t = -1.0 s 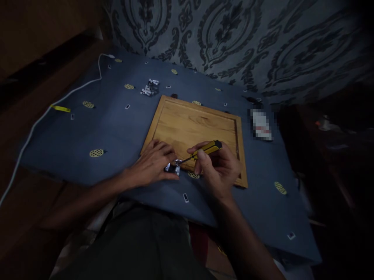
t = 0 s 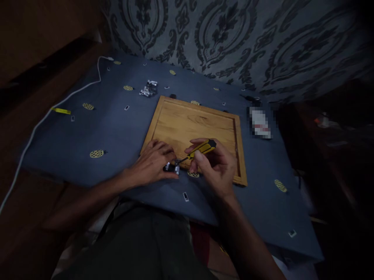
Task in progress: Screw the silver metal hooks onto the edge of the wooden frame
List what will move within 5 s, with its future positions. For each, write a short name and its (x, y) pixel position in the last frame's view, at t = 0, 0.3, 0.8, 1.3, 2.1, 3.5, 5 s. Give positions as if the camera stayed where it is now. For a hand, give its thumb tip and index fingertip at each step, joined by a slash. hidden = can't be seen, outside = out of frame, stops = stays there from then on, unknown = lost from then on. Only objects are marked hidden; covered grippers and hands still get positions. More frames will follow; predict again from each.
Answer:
yellow and black screwdriver: (199, 151) (197, 152) (206, 149) (203, 149) (199, 149) (198, 151) (198, 153)
left hand: (179, 178)/(174, 161) (179, 178)/(176, 160) (178, 178)/(176, 160) (178, 178)/(175, 161) (178, 178)/(175, 160) (173, 173)/(176, 161) (176, 174)/(177, 160)
right hand: (192, 150)/(190, 145) (188, 152)/(188, 154) (201, 148)/(199, 151) (195, 147)/(196, 151) (186, 150)/(189, 152) (187, 151)/(187, 153) (198, 152)/(187, 143)

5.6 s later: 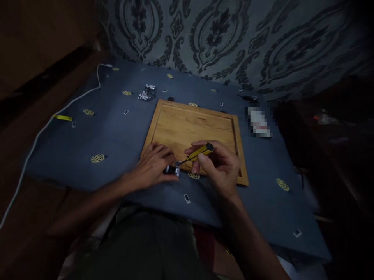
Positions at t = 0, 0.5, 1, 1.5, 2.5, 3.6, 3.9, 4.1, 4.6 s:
yellow and black screwdriver: (198, 153) (207, 152) (200, 152) (197, 155) (209, 153) (196, 156) (198, 155) (197, 154) (207, 154)
right hand: (196, 154)/(191, 148) (208, 148)/(203, 145) (198, 150)/(195, 147) (194, 155)/(190, 150) (207, 149)/(206, 149) (191, 155)/(193, 155) (193, 155)/(196, 149) (197, 153)/(192, 147) (211, 149)/(208, 146)

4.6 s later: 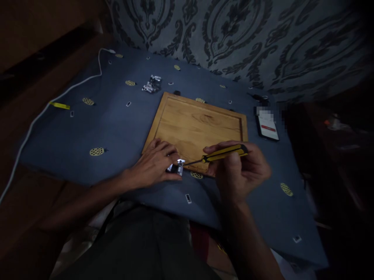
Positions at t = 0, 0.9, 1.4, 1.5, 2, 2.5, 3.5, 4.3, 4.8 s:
yellow and black screwdriver: (218, 155) (212, 155) (212, 153) (211, 153) (208, 154) (208, 153) (206, 155) (214, 148) (210, 147)
right hand: (224, 150)/(220, 146) (214, 152)/(212, 149) (213, 148)/(213, 147) (212, 148)/(211, 147) (210, 152)/(204, 145) (204, 153)/(202, 141) (196, 155)/(198, 149) (212, 146)/(200, 142) (204, 146)/(196, 148)

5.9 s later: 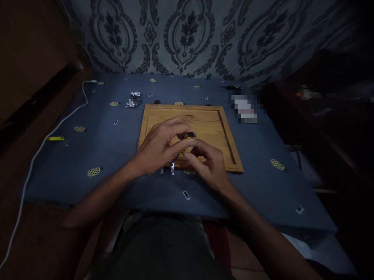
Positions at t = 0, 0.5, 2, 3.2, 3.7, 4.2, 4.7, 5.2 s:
yellow and black screwdriver: (187, 142) (183, 141) (177, 144) (182, 146) stops
left hand: (197, 138)/(195, 140) (195, 136)/(192, 136) (184, 140)/(186, 138) (190, 150)/(193, 139) (190, 146)/(193, 136) (189, 146)/(196, 136) (190, 147)/(198, 136) (188, 145)/(195, 136)
right hand: (181, 152)/(181, 151) (181, 169)/(172, 164) (179, 171)/(170, 167) stops

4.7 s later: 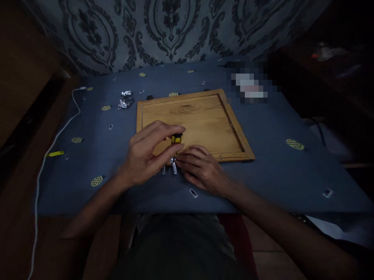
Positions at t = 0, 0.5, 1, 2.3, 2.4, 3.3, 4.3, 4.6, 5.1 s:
right hand: (181, 169)/(171, 166) (181, 169)/(170, 166) (181, 169)/(171, 166) (180, 171)/(172, 166) (178, 174)/(172, 166) (174, 175)/(171, 166) stops

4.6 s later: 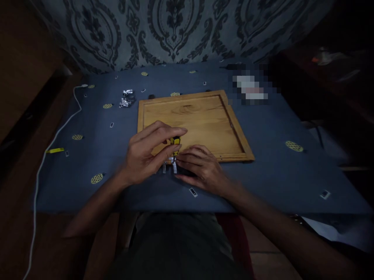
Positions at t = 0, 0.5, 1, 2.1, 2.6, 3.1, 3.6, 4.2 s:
left hand: (181, 146)/(192, 134) (182, 147)/(196, 135) (181, 146)/(194, 136) (184, 150)/(192, 138) (186, 152)/(191, 138) (184, 149)/(192, 136) (183, 146)/(192, 135) (181, 145)/(192, 138)

